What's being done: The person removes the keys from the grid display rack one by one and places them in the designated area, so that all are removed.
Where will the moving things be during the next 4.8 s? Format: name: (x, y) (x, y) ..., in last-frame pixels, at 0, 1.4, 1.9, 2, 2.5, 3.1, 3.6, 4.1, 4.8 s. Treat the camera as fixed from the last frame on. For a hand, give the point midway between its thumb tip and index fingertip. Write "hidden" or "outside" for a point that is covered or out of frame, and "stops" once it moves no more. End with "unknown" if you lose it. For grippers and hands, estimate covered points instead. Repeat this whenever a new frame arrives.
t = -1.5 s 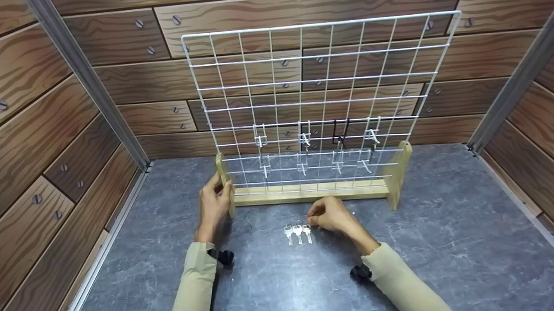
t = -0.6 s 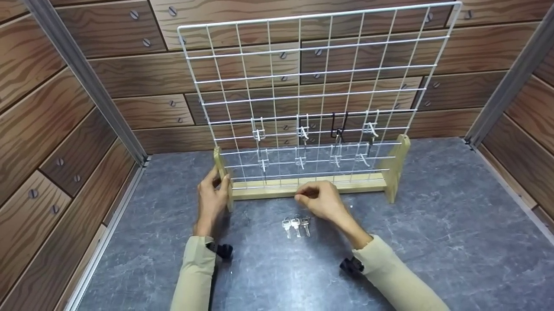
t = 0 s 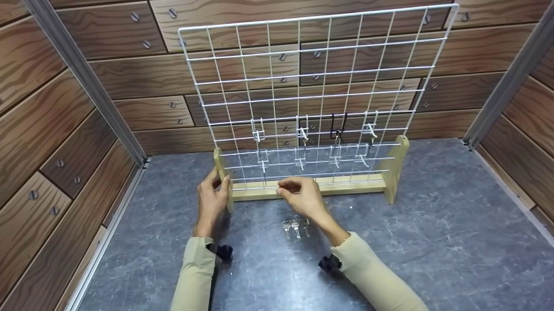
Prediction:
silver key with ring: (265, 177) (265, 178) (265, 177) (265, 177) (264, 178) (262, 183) (267, 185) (275, 188) (287, 190)
right hand: (286, 192) (274, 172) (274, 172) (274, 173) (274, 175) (275, 177) (279, 180) (286, 182) (298, 185)

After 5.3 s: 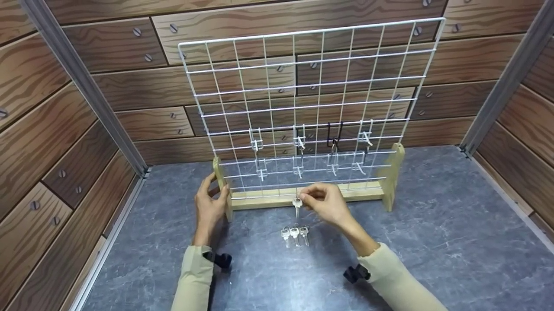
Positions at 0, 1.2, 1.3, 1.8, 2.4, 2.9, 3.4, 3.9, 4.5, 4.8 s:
silver key with ring: (297, 206) (312, 226) (314, 228) (315, 232) stops
right hand: (307, 200) (319, 218) (320, 221) (322, 225) (322, 225) (321, 226) (322, 225) (326, 213) (334, 198) (339, 191)

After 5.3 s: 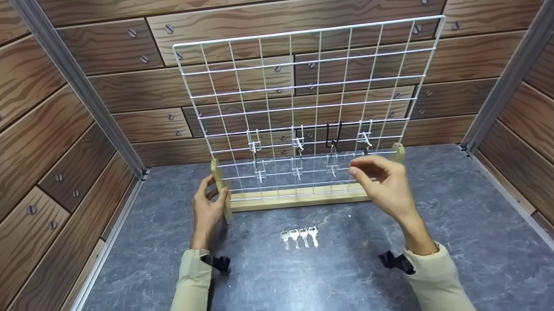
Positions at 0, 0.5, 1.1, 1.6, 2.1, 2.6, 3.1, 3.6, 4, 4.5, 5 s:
silver key with ring: (365, 151) (365, 151) (365, 151) (366, 155) (365, 156) (361, 156) (365, 157) (367, 157) (368, 158) (367, 160) (354, 169)
right hand: (356, 172) (376, 155) (377, 150) (376, 148) (376, 149) (374, 150) (377, 151) (379, 151) (380, 151) (378, 153) (367, 161)

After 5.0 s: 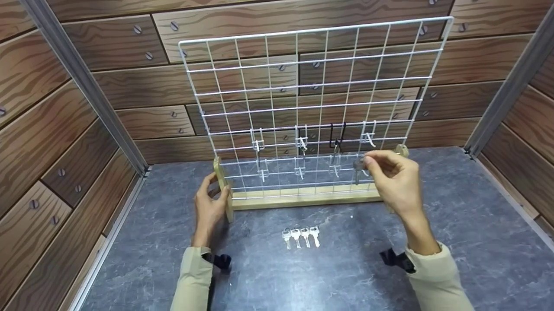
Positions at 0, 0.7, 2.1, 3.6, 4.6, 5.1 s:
silver key with ring: (357, 169) (347, 182) (339, 195) (326, 224) (325, 232) (324, 233)
right hand: (371, 162) (355, 175) (346, 187) (335, 215) (332, 224) (332, 226)

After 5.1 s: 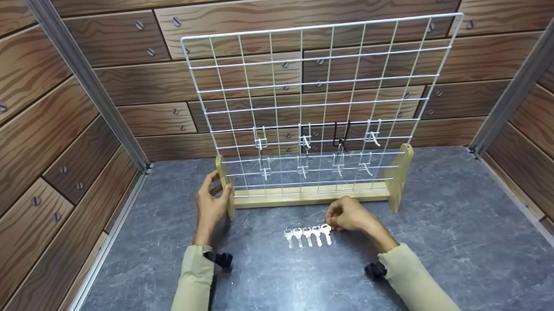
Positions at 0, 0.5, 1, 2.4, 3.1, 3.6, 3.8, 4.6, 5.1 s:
right hand: (335, 225) (336, 221) (337, 212) (347, 174) (348, 161) (350, 152) stops

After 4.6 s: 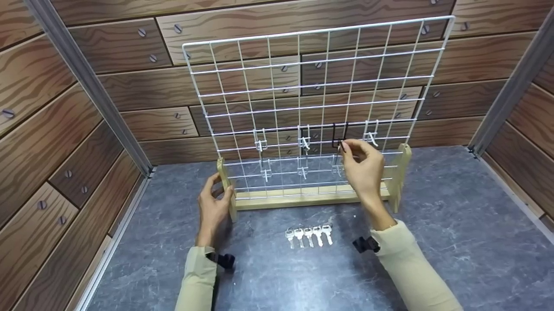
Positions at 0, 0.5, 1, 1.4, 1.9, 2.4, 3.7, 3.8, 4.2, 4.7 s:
silver key with ring: (338, 156) (339, 158) (341, 159) (342, 160) (341, 160) (339, 162) (341, 176) (342, 177) (343, 182) (342, 192)
right hand: (348, 149) (351, 151) (354, 152) (355, 154) (355, 154) (354, 156) (354, 170) (354, 172) (354, 175) (352, 184)

